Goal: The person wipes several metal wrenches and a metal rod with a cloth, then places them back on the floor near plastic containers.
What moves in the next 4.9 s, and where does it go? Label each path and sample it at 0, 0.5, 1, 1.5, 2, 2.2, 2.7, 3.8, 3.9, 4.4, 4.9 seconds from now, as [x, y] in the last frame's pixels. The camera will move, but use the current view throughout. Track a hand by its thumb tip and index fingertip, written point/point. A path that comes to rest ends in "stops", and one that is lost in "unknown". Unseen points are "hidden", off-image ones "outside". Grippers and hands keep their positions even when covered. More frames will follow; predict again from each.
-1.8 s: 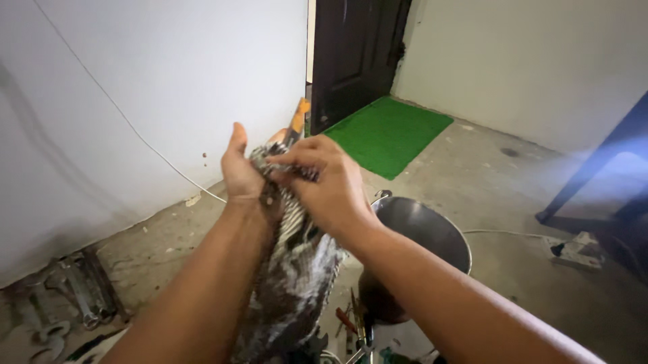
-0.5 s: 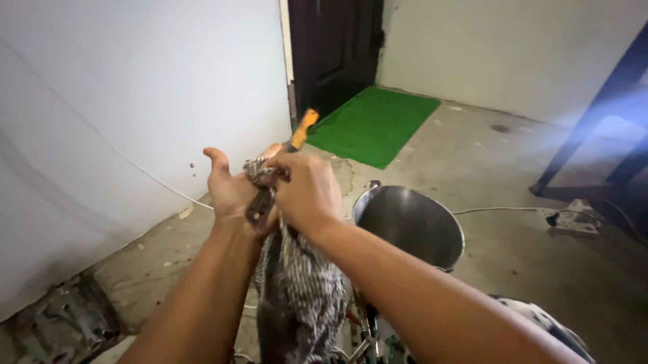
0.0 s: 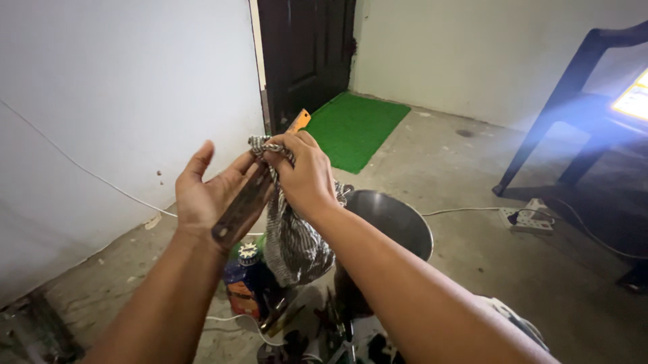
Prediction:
black hacksaw blade with orange end: [263, 177] [233, 170] [213, 191] [215, 186] [220, 195] [239, 194] [224, 194] [202, 198] [187, 202] [172, 198] [165, 201]
gray and white striped cloth: [296, 227] [287, 257] [270, 257] [279, 261] [264, 264] [289, 270] [253, 263] [256, 274] [252, 275] [261, 258] [275, 254]
left hand: [210, 144]/[269, 147] [234, 145]/[248, 152] [210, 122]/[249, 144] [186, 121]/[272, 143] [195, 126]/[279, 146] [179, 125]/[284, 148] [166, 134]/[260, 143] [199, 127]/[281, 127] [209, 120]/[293, 134] [170, 120]/[270, 131] [175, 121]/[273, 141]
right hand: [268, 154]/[272, 143] [254, 156]/[258, 144] [233, 176]/[236, 159] [271, 169]/[277, 156] [257, 178]/[247, 165] [285, 165]/[283, 153] [225, 208]/[217, 189] [207, 197]/[195, 178] [195, 200]/[187, 180] [264, 161]/[246, 150] [241, 190]/[233, 173]

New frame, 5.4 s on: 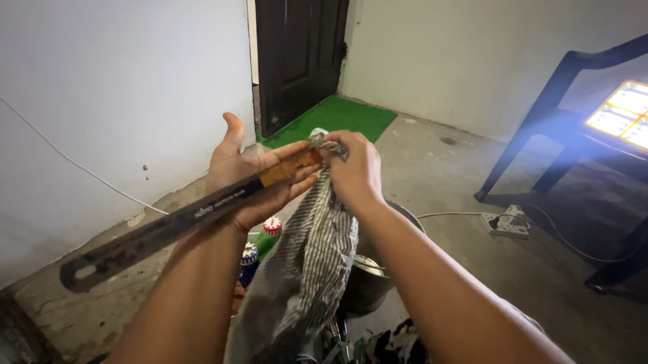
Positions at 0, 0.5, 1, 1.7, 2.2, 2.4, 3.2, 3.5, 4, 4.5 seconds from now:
black hacksaw blade with orange end: [215, 206] [213, 241] [205, 242] [215, 187] [260, 168] [266, 178] [278, 183] [324, 176] [312, 182] [304, 198]
gray and white striped cloth: [302, 261] [292, 247] [304, 261] [304, 262] [312, 246] [303, 262] [293, 253] [293, 268] [301, 252] [298, 270]
left hand: [223, 117]/[313, 148] [221, 110]/[316, 137] [212, 123]/[287, 154] [222, 148]/[278, 170] [182, 134]/[268, 146] [194, 133]/[274, 152] [201, 135]/[277, 150] [209, 127]/[288, 144] [228, 136]/[287, 153] [257, 147]/[290, 153]
right hand: [324, 153]/[324, 142] [289, 173]/[287, 160] [257, 204]/[255, 197] [291, 183]/[274, 165] [311, 180]/[290, 166] [297, 188]/[266, 170] [275, 208]/[249, 192] [295, 184]/[275, 169] [295, 186]/[267, 169] [276, 192]/[249, 174]

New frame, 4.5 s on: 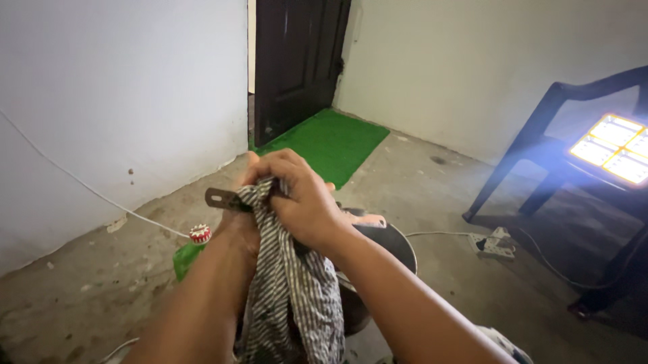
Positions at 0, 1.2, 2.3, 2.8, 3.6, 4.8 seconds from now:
black hacksaw blade with orange end: [301, 210] [266, 208] [283, 183] [278, 183] [211, 227] [221, 248]
gray and white striped cloth: [292, 283] [284, 292] [296, 274] [318, 241] [294, 273] [320, 250]
left hand: [256, 155]/[288, 164] [202, 169]/[263, 168] [203, 127]/[292, 145] [212, 134]/[293, 144] [229, 134]/[302, 161] [227, 136]/[309, 162]
right hand: [274, 203]/[248, 183] [247, 220]/[218, 198] [306, 190]/[280, 173] [325, 173]/[317, 152] [297, 191]/[287, 174] [326, 168]/[320, 153]

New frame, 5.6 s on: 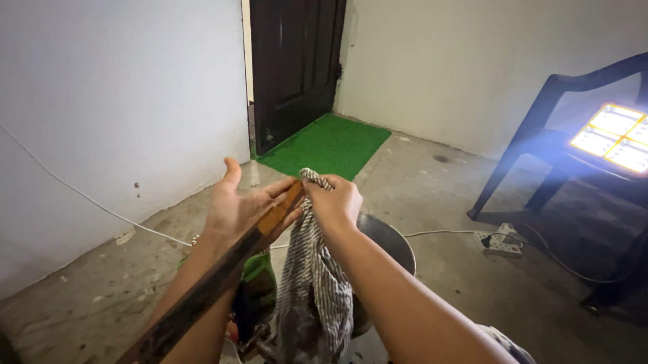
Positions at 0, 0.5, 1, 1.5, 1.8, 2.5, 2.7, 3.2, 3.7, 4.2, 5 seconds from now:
black hacksaw blade with orange end: [225, 269] [242, 324] [267, 283] [284, 334] [222, 286] [199, 229] [187, 237] [3, 323] [60, 344] [15, 345] outside
gray and white striped cloth: [314, 278] [258, 298] [252, 295] [250, 352] outside [231, 340] [239, 326] [195, 336] [210, 320] [226, 317] [234, 323]
left hand: [225, 156]/[301, 183] [185, 156]/[250, 169] [122, 147]/[171, 157] [171, 184]/[195, 216] [70, 193]/[104, 216] [189, 210]/[195, 211] [204, 230]/[219, 230] [13, 315]/[34, 310] [68, 347]/[53, 343] [32, 347]/[3, 358] [3, 336]/outside
right hand: [305, 179]/[312, 180] [236, 200]/[245, 196] [243, 186]/[235, 198] [229, 247]/[225, 279] [221, 283]/[232, 313] [215, 243]/[215, 269] [203, 249]/[192, 268] [182, 267]/[185, 297] [207, 257]/[211, 279] [229, 259]/[234, 280] [238, 256]/[239, 284]

